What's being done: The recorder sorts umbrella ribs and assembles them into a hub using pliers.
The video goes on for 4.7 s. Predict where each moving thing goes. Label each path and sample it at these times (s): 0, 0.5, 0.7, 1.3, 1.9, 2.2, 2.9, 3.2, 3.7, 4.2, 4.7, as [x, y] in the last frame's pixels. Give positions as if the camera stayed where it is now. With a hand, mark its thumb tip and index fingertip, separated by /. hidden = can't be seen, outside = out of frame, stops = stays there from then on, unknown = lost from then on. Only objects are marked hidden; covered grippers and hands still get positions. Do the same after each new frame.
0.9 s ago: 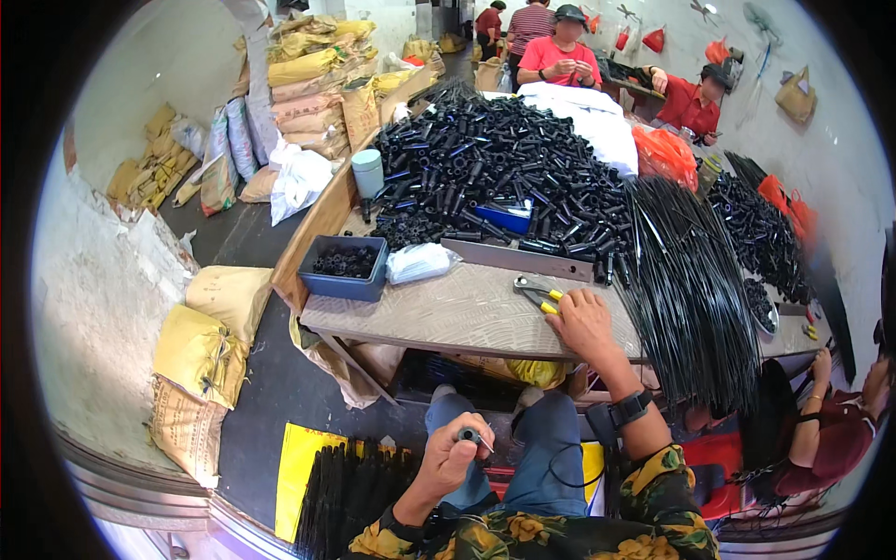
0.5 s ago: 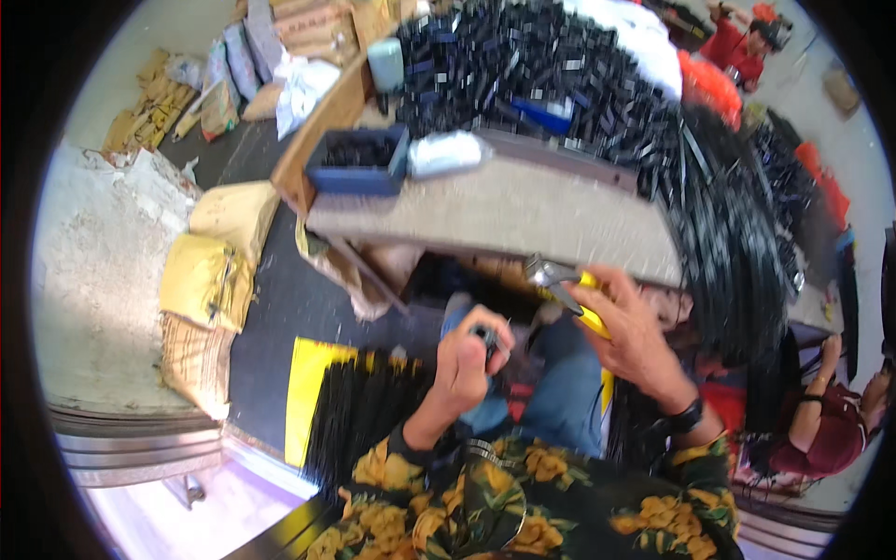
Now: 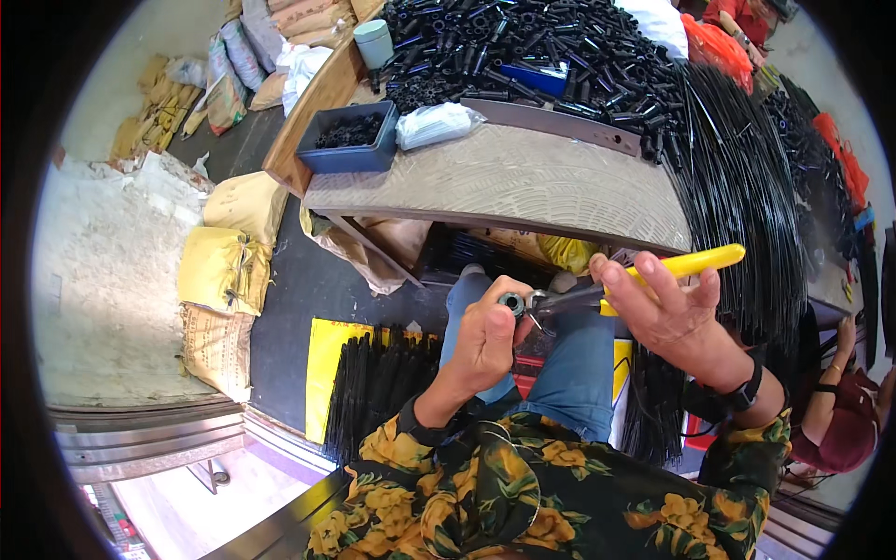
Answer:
yellow-handled pliers: [605, 291] [599, 376] [602, 396] [602, 398] [590, 389] [585, 353] [622, 72] [601, 74] [594, 73] [599, 70] [588, 280]
black umbrella rib bundle with hub: [511, 305] [527, 372] [532, 385] [548, 388] [531, 370] [525, 351] [503, 331] [472, 315] [471, 308] [466, 313] [512, 329]
left hand: [503, 309]/[531, 307] [551, 420]/[569, 328] [548, 439]/[572, 368] [559, 428]/[592, 359] [553, 419]/[577, 360] [559, 383]/[561, 325] [498, 335]/[532, 317] [464, 319]/[501, 306] [464, 308]/[499, 296] [454, 310]/[491, 299] [508, 332]/[533, 320]
right hand: [625, 275]/[597, 256] [629, 387]/[633, 363] [647, 426]/[622, 397] [631, 416]/[616, 388] [627, 419]/[605, 384] [614, 366]/[604, 338] [613, 100]/[623, 100] [609, 98]/[614, 96] [605, 95]/[612, 96] [603, 100]/[611, 94] [541, 333]/[542, 323]

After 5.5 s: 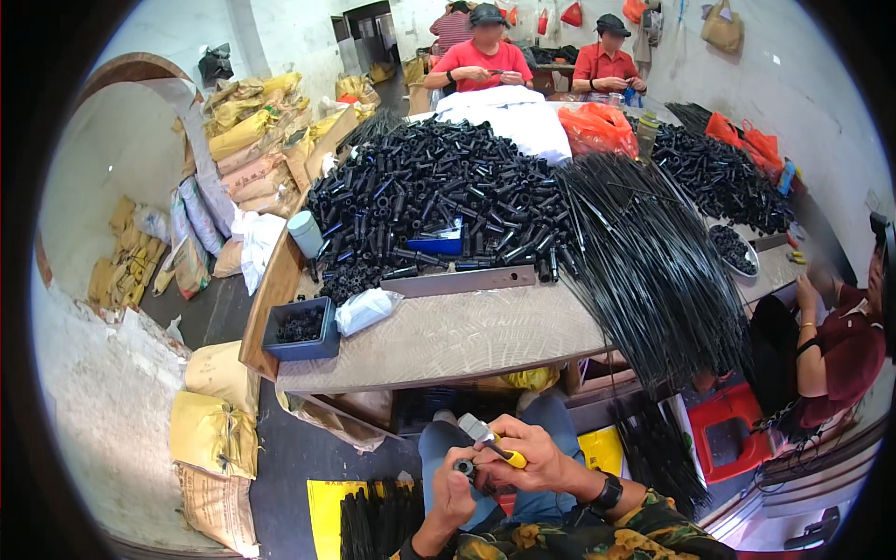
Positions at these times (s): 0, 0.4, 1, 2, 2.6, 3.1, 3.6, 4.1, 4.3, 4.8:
yellow-handled pliers: [493, 442] [492, 434] [499, 444] [479, 453] [465, 452] [474, 464] [495, 469] [469, 326] [465, 324] [487, 314]
black umbrella rib bundle with hub: [465, 469] [464, 470] [467, 469] [439, 464] [436, 462] [434, 471] [456, 475] outside outside [382, 524]
left hand: [456, 473]/[480, 455] [455, 475]/[479, 460] [463, 473]/[483, 456] [427, 471]/[462, 454] [424, 468]/[458, 444] [419, 477]/[462, 448] [440, 476]/[478, 464] unknown
right hand: [486, 470]/[481, 457] [485, 473]/[480, 456] [486, 474]/[480, 463] [540, 447]/[518, 433] [540, 435]/[517, 410] [546, 464]/[521, 455] [568, 473]/[543, 462] [508, 307]/[514, 289] [513, 311]/[513, 290] [619, 260]/[622, 256]

